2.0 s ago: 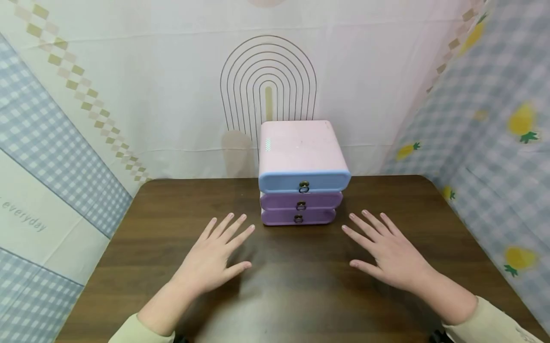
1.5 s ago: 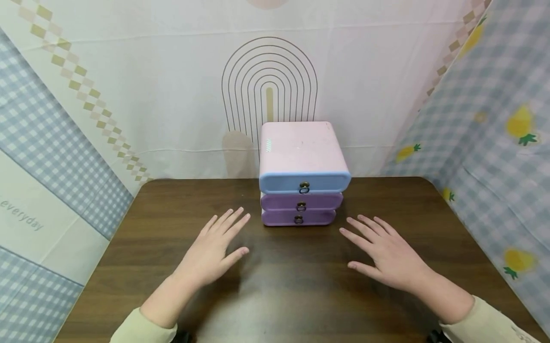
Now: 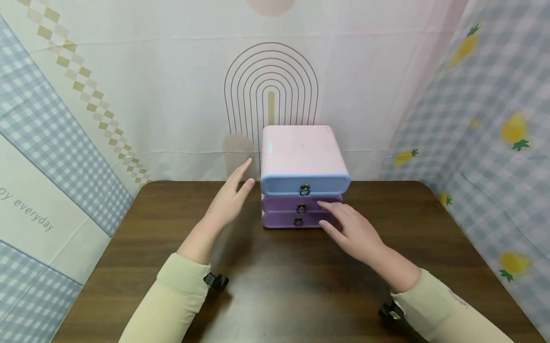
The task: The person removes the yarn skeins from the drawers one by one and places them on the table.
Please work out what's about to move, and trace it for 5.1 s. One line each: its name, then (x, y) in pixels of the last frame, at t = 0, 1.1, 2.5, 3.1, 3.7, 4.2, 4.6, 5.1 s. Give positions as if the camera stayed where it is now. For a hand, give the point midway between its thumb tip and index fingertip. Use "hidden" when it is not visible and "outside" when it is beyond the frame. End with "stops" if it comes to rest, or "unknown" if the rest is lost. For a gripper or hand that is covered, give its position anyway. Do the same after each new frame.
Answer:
blue plastic drawer: (305, 185) (305, 185) (305, 187) (307, 198) (310, 217) (310, 224) stops
left hand: (254, 168) (269, 154) stops
right hand: (320, 213) (311, 199) (305, 199) (307, 213) (310, 233) (310, 241) (313, 244) (326, 241)

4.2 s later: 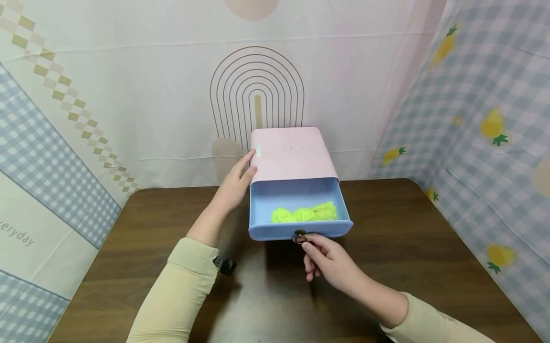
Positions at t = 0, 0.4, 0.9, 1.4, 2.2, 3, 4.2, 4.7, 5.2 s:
neon green yarn skein: (324, 212) (324, 212) (324, 212) (324, 212) (324, 212) (324, 212) (325, 213) (323, 207) (336, 193)
right hand: (300, 243) (304, 246) (316, 243) (334, 230) (335, 206) (325, 213) (325, 215) (325, 209) (337, 196)

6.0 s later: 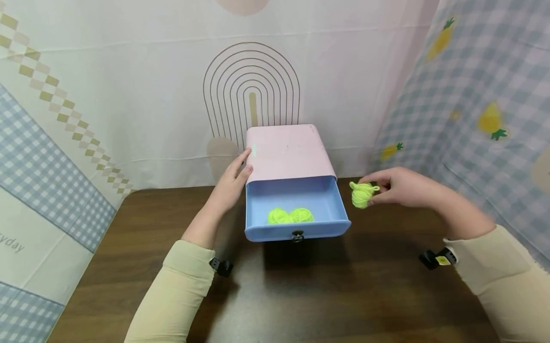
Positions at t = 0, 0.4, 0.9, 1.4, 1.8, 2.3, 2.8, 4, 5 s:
neon green yarn skein: (362, 194) (360, 216) (362, 227) stops
right hand: (363, 195) (363, 214) (363, 226) (362, 223) (366, 219) (368, 207) (365, 183) (312, 201) unknown

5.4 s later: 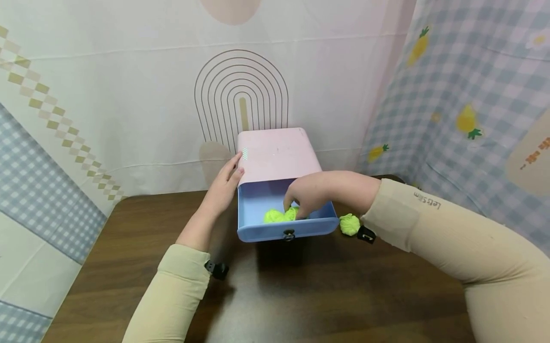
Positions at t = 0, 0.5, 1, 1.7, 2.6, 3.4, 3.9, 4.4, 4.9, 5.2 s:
pair of neon green yarn skeins: (284, 216) (287, 210) (296, 196) (340, 183) (374, 216) (378, 224) stops
right hand: (291, 216) (295, 212) (308, 199) (348, 185) (380, 217) (384, 225) (382, 218) (373, 215) (362, 219) (358, 227)

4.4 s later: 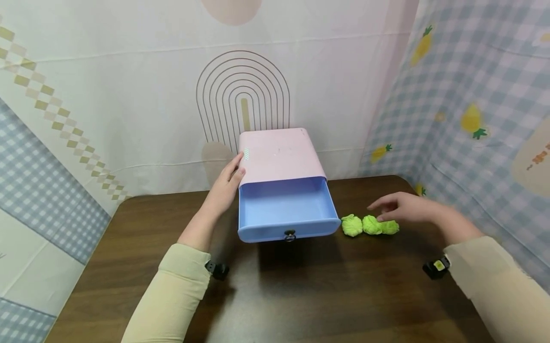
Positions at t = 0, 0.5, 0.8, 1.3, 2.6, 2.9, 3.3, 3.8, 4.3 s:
right hand: (375, 215) (364, 219) (360, 228) (340, 242) (298, 249) (291, 249) (289, 245) (290, 245) (292, 233)

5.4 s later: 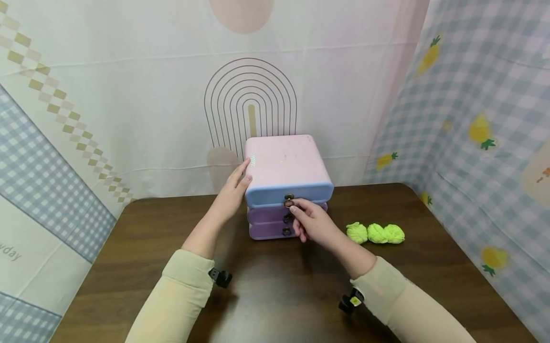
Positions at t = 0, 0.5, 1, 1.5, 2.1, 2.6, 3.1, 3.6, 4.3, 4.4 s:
purple plastic drawer: (287, 214) (287, 214) (287, 214) (287, 214) (287, 214) (287, 214) (287, 213) (287, 218) (291, 233) (292, 236)
right hand: (289, 207) (296, 215) (301, 219) (299, 223) (293, 226) (287, 225) (287, 224) (287, 229) (293, 247) (294, 250)

